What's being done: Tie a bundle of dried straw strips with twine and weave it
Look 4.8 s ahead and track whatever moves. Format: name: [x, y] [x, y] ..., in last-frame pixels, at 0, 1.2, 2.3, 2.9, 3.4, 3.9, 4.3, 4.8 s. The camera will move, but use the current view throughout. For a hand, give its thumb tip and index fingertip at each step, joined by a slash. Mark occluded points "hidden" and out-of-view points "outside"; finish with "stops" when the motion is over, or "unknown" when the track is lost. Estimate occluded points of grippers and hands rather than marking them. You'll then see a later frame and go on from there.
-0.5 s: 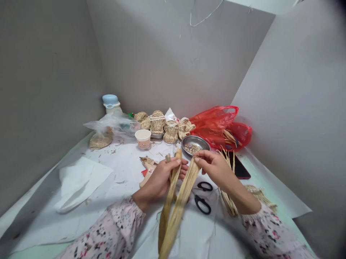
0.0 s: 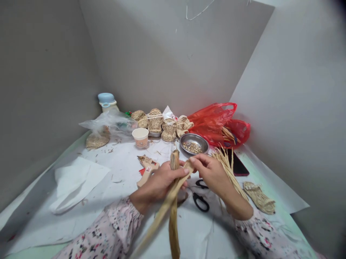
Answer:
bundle of wide dried straw strips: [172, 198] [171, 172] [183, 170] [184, 171] [182, 188] [185, 201] [194, 193] [201, 139]
black-handled scissors: [198, 194] [222, 161] [212, 153] [211, 151] [206, 177] [200, 188] stops
left hand: [189, 170]/[188, 168] [192, 142]/[184, 146] [198, 142]/[193, 143] [197, 142]/[194, 143] [188, 154]/[190, 153] [200, 176]/[200, 176] [201, 162]/[200, 165] [198, 125]/[195, 126]
right hand: [192, 159]/[190, 163] [221, 161]/[213, 150] [211, 155]/[204, 149] [210, 154]/[205, 149] [207, 182]/[203, 175] [196, 167]/[194, 170] [200, 149]/[198, 152] [204, 122]/[204, 124]

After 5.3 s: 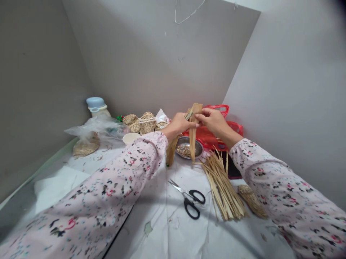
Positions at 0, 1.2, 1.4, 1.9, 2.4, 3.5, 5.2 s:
bundle of wide dried straw strips: [192, 133] [188, 127] [189, 128] [198, 125] [217, 120] [199, 142] [216, 131]
left hand: [199, 126]/[194, 124] [188, 120]/[186, 120] [188, 118]/[186, 118] [196, 128]/[196, 125] [193, 127]/[192, 124] [190, 125]/[186, 125] [187, 130]/[191, 123]
right hand: [198, 115]/[195, 115] [194, 120]/[192, 117] [191, 131]/[190, 134] [196, 111]/[194, 114] [227, 104]/[229, 102] [196, 128]/[201, 130] [217, 104]/[217, 104]

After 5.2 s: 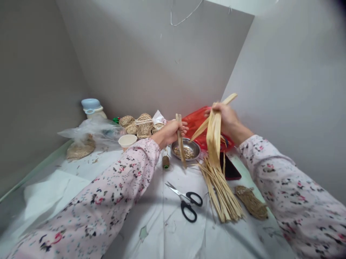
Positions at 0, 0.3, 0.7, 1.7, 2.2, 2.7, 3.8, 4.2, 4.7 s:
bundle of wide dried straw strips: [213, 133] [201, 146] [202, 144] [204, 131] [210, 134] [184, 205] [172, 219] [170, 224] [166, 226]
left hand: [184, 132]/[188, 125] [188, 134]/[195, 123] [195, 126]/[192, 126] [192, 122]/[193, 124] [187, 119]/[188, 124] [184, 168]/[183, 172] [180, 192]/[182, 190] [176, 183]/[181, 180] [175, 184]/[176, 187]
right hand: [213, 106]/[214, 106] [185, 122]/[189, 126] unknown

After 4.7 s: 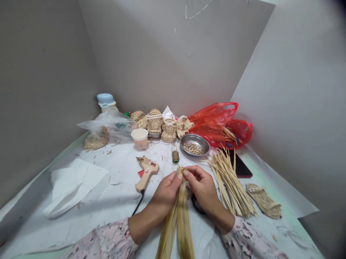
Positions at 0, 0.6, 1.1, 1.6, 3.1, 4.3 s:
bundle of wide dried straw strips: [178, 214] [175, 219] [170, 222] [167, 221] [170, 224] [167, 224]
black-handled scissors: [197, 204] [197, 204] [197, 204] [197, 204] [197, 204] [196, 194]
left hand: [187, 176]/[187, 180] [191, 185]/[190, 195] [189, 177]/[188, 190] [186, 175]/[185, 186] [191, 179]/[188, 191] [184, 172]/[183, 181]
right hand: [184, 172]/[182, 172] [188, 172]/[184, 175] [186, 172]/[182, 174] [188, 170]/[182, 171] [192, 168]/[192, 186] [207, 200]/[199, 192]

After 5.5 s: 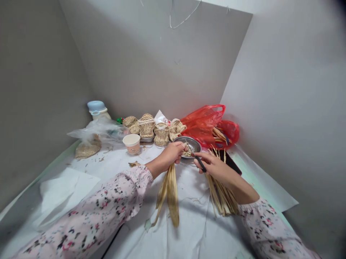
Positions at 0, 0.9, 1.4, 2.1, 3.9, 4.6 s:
bundle of wide dried straw strips: [170, 183] [169, 179] [156, 198] [155, 222] hidden [150, 222]
black-handled scissors: [198, 159] [198, 154] [194, 173] [180, 197] stops
small spool of twine: [168, 161] [168, 161] [168, 161] [166, 158] [175, 160] [176, 168]
left hand: [188, 147]/[187, 151] [190, 146]/[187, 150] [169, 146]/[170, 150] [163, 172]/[163, 179] unknown
right hand: [195, 160]/[191, 156] [195, 157]/[191, 154] [194, 175]/[195, 169] [165, 162]/[168, 159] [179, 162]/[177, 157] [175, 181]/[176, 189]

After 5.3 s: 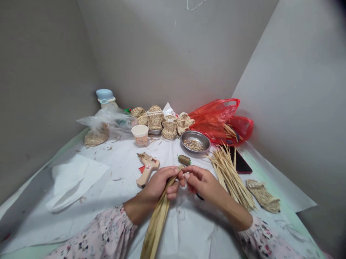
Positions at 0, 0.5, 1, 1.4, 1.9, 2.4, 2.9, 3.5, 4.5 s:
bundle of wide dried straw strips: [160, 214] [160, 219] [165, 222] [165, 225] [164, 227] [165, 224] [155, 232] [160, 229] [158, 230]
left hand: [181, 172]/[183, 179] [177, 167]/[179, 171] [184, 173]/[188, 179] [189, 179]/[192, 185] [192, 186]/[189, 194] [185, 174]/[182, 181] [186, 186]/[185, 193] [184, 174]/[182, 182] [182, 175]/[180, 184]
right hand: [184, 176]/[179, 175] [201, 168]/[199, 172] [194, 173]/[193, 175] [197, 170]/[195, 172] [196, 169]/[194, 171] [189, 175]/[187, 176] [190, 177]/[189, 181] [188, 177]/[186, 181] [187, 181]/[187, 185]

